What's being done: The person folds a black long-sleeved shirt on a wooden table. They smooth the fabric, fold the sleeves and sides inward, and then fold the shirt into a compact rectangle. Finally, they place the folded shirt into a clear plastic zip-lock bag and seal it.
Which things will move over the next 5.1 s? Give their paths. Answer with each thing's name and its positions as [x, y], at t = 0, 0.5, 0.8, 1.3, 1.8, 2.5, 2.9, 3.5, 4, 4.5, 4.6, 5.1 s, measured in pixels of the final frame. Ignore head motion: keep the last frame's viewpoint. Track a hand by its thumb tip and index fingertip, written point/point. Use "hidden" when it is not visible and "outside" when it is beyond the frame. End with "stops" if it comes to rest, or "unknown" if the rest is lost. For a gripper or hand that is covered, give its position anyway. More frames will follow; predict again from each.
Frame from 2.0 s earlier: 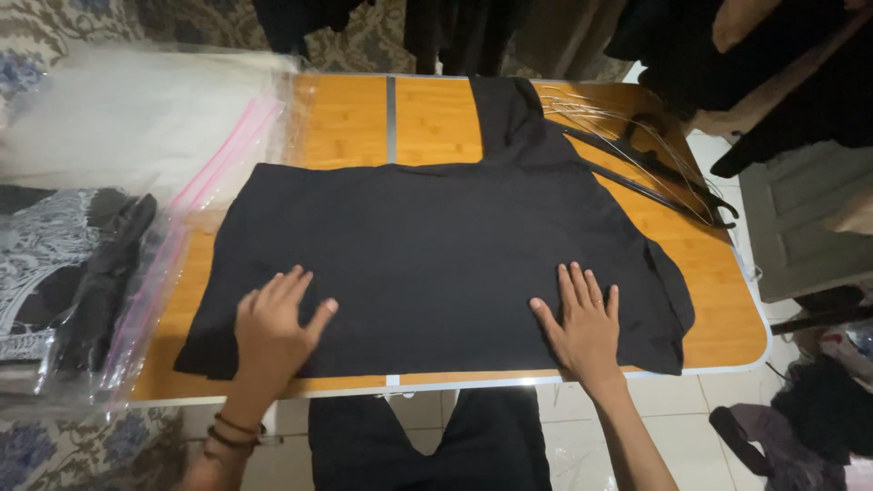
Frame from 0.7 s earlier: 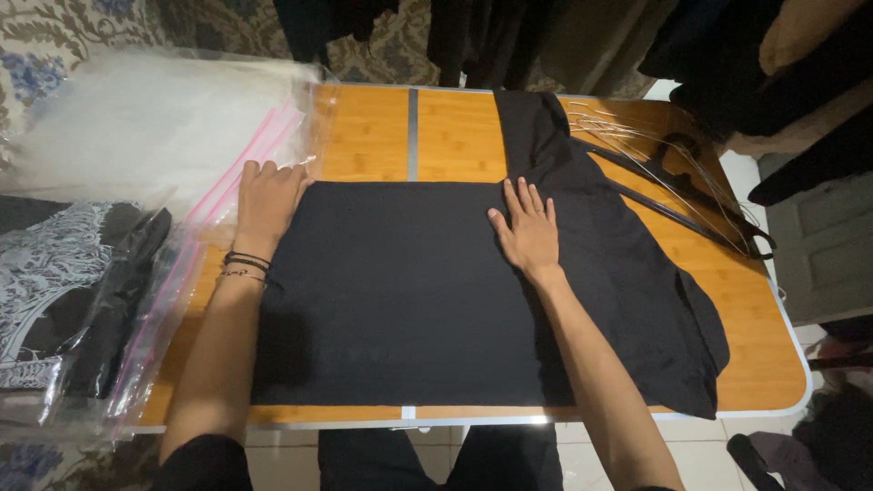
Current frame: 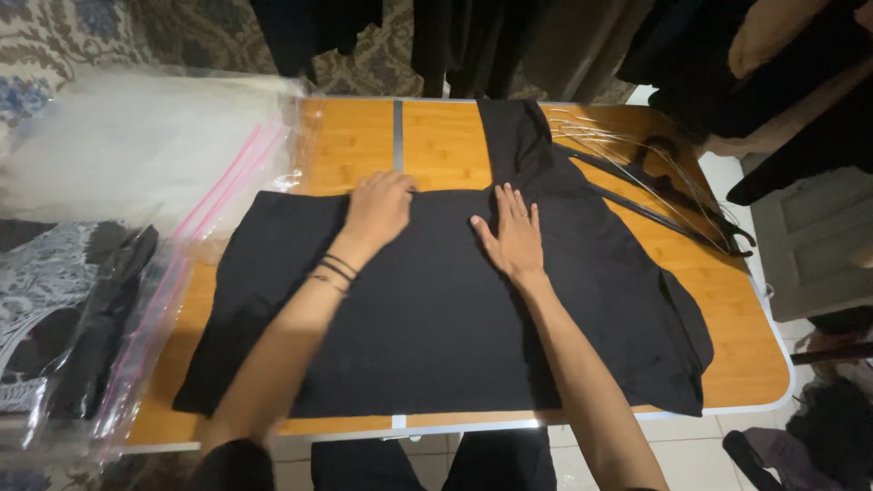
black long-sleeved shirt: [447, 300] [441, 322] [442, 316] [452, 310] [450, 306] [462, 302] [458, 327] [451, 337] [447, 335] [442, 338] [441, 335] [431, 333]
left hand: [406, 194]/[411, 188] [486, 140]/[475, 136] [486, 137]/[468, 127] [512, 108]/[517, 102] [554, 178]/[562, 164] [313, 221]/[313, 201] [295, 304]/[299, 278] [289, 373]/[307, 325] [334, 301]/[328, 271] [324, 301]/[316, 282] [326, 301]/[316, 279] [356, 340]/[352, 293]
right hand: [477, 216]/[501, 185] [535, 150]/[544, 139] [526, 136]/[547, 117] [544, 98]/[553, 99] [564, 120]/[565, 119] [670, 92]/[664, 93] [689, 213]/[686, 208] [608, 334]/[657, 363] [627, 253]/[643, 266] [639, 279]/[642, 290] [637, 276]/[640, 286] [626, 257]/[635, 270]

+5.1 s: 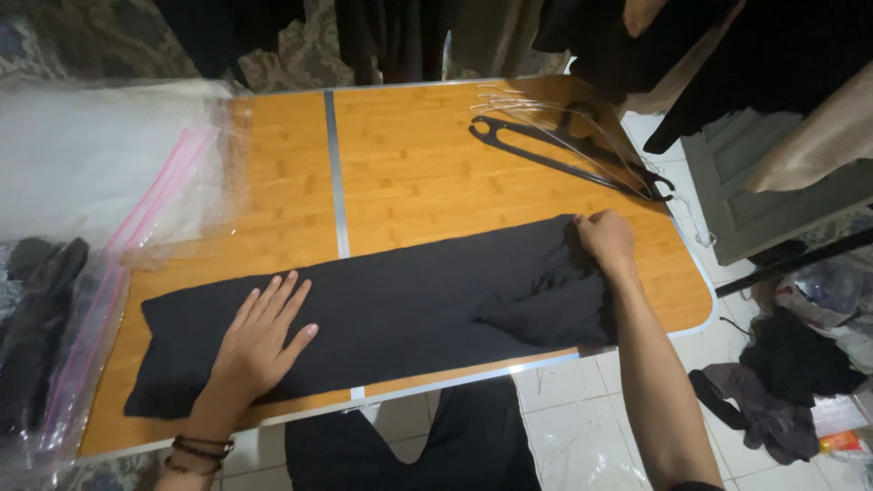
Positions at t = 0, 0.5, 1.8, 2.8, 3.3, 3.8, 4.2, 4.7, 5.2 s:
black long-sleeved shirt: [393, 316] [385, 317] [382, 313] [394, 312] [407, 317] [412, 313] [411, 310] [410, 311] [416, 308]
left hand: [313, 332]/[304, 285] [238, 329]/[203, 289] [174, 319]/[183, 300] [152, 336]/[178, 318] [187, 303]/[173, 322] [193, 270]/[197, 265] [201, 273]/[198, 264] [201, 277]/[180, 258] [199, 290]/[167, 261]
right hand: [576, 219]/[587, 231] [555, 226]/[581, 223] [380, 338]/[378, 298] [312, 330]/[312, 300] [253, 371]/[248, 326] [251, 336]/[238, 326] [249, 329]/[245, 312] [254, 317]/[254, 301] [273, 281]/[274, 268]

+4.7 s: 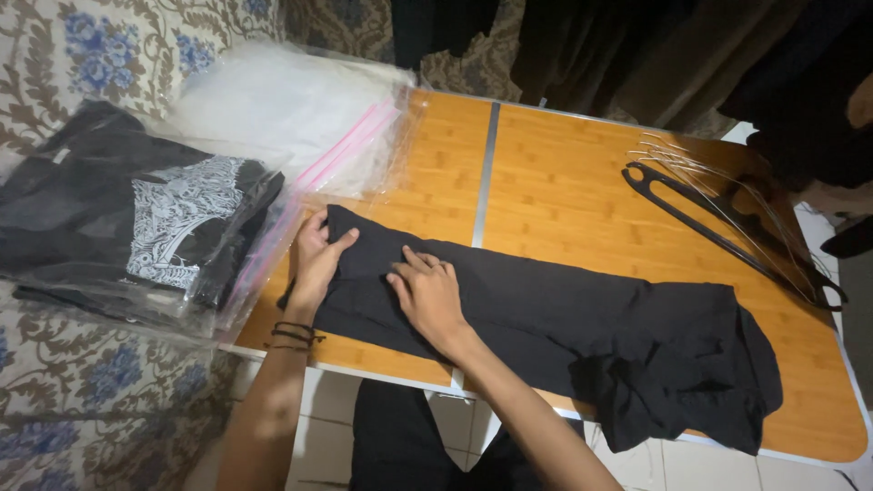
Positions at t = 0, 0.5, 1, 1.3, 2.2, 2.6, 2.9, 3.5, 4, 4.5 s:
black long-sleeved shirt: [525, 325] [530, 324] [528, 325] [531, 324] [527, 323] [519, 320] [508, 316] [499, 319] stops
left hand: [357, 232]/[345, 210] [346, 242]/[329, 209] [375, 249]/[322, 200] [364, 257]/[338, 205] [389, 267]/[385, 257] [420, 268]/[402, 229] [420, 267]/[400, 227] [413, 270]/[392, 231] stops
right hand: [393, 281]/[396, 267] [422, 255]/[424, 244] [458, 235]/[470, 238] [460, 237]/[473, 233] [445, 287]/[447, 258] [481, 287]/[507, 254] [543, 287]/[574, 260] [622, 283]/[657, 267] [676, 341]/[710, 314] [666, 451]/[717, 443]

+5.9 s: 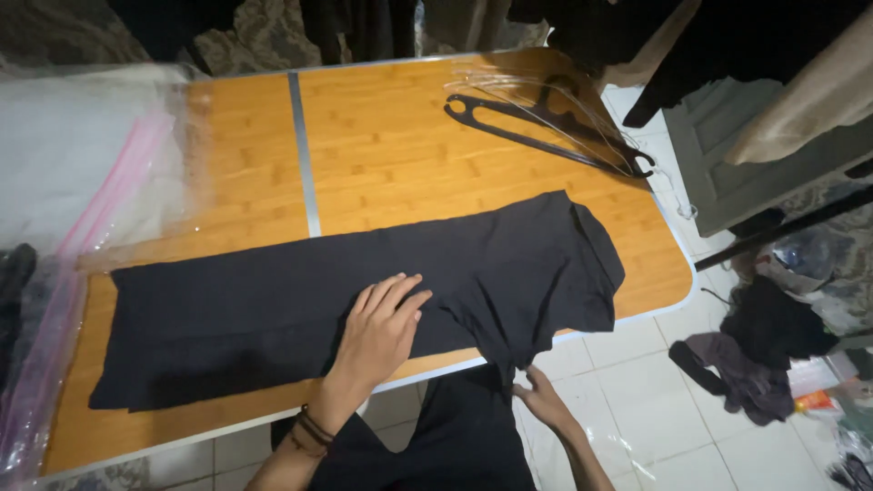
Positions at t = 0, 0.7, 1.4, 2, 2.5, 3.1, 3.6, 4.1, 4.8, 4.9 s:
left hand: [416, 313]/[424, 294] [555, 458]/[592, 410] [361, 269]/[357, 238] [123, 264]/[154, 239] [106, 314]/[94, 300] [137, 311]/[140, 305] [140, 300]/[117, 300] [182, 315]/[185, 265] [197, 308]/[191, 291] [264, 308]/[268, 293]
right hand: [511, 384]/[513, 364] [582, 345]/[569, 338] [489, 262]/[502, 232] [507, 258]/[508, 248] [497, 281]/[506, 264] [483, 237]/[497, 245] [464, 237]/[483, 232] [433, 335]/[435, 281] [455, 317]/[479, 313] [458, 312]/[476, 313]

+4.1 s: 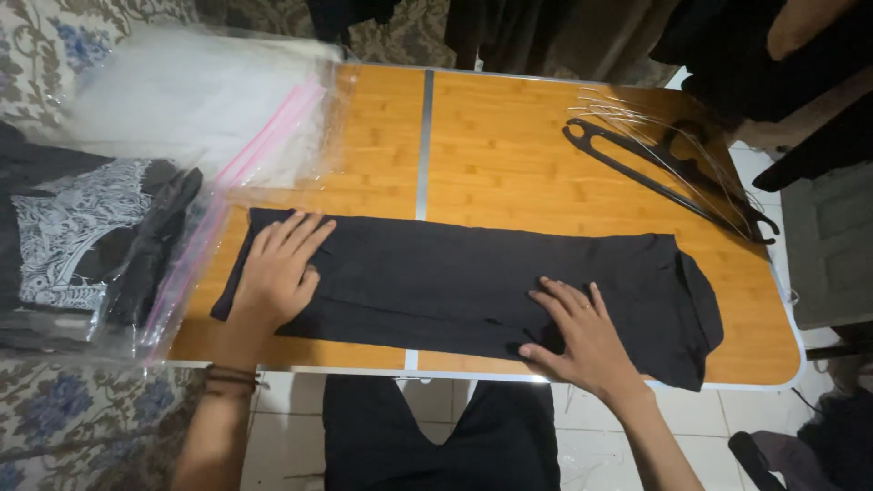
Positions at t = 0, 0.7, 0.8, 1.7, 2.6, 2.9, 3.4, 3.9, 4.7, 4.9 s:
black long-sleeved shirt: [467, 289] [476, 289] [467, 289] [463, 291] [464, 289] [464, 289] [467, 286] [476, 292] [483, 294] [485, 294]
left hand: [310, 266]/[324, 224] [326, 263]/[325, 247] [383, 278]/[390, 266] [542, 373]/[560, 327] [343, 253]/[302, 220] [341, 252]/[299, 220] [313, 254]/[258, 226] [292, 258]/[234, 236] [285, 256]/[252, 249] [262, 244]/[247, 243]
right hand: [523, 345]/[536, 293] [546, 334]/[571, 336] [549, 329]/[568, 335] [600, 292]/[613, 259] [510, 278]/[531, 244] [482, 271]/[509, 234] [480, 274]/[504, 237] [477, 274]/[504, 236] [351, 233]/[350, 217] [351, 232]/[351, 216]

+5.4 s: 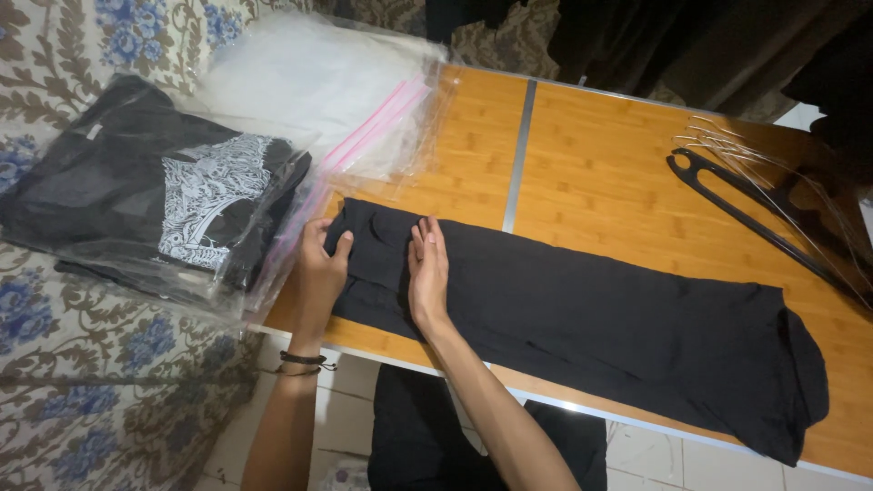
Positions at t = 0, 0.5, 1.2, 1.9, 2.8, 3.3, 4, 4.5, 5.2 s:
black long-sleeved shirt: [559, 316] [558, 315] [560, 316] [564, 320] [596, 327] [599, 326] [604, 330] stops
left hand: [346, 233]/[333, 223] [362, 238]/[331, 232] [377, 250]/[338, 238] [380, 251]/[360, 224] [449, 323]/[455, 268] [441, 313]/[448, 273] [439, 332]/[453, 312] [432, 313]/[431, 305] [417, 300]/[410, 278]
right hand: [435, 233]/[431, 217] [436, 231]/[431, 215] [429, 224]/[422, 208] [425, 226]/[418, 209] [471, 224]/[447, 241] [481, 262]/[469, 251] [442, 252]/[438, 237] [427, 288]/[426, 281] [457, 305]/[457, 299]

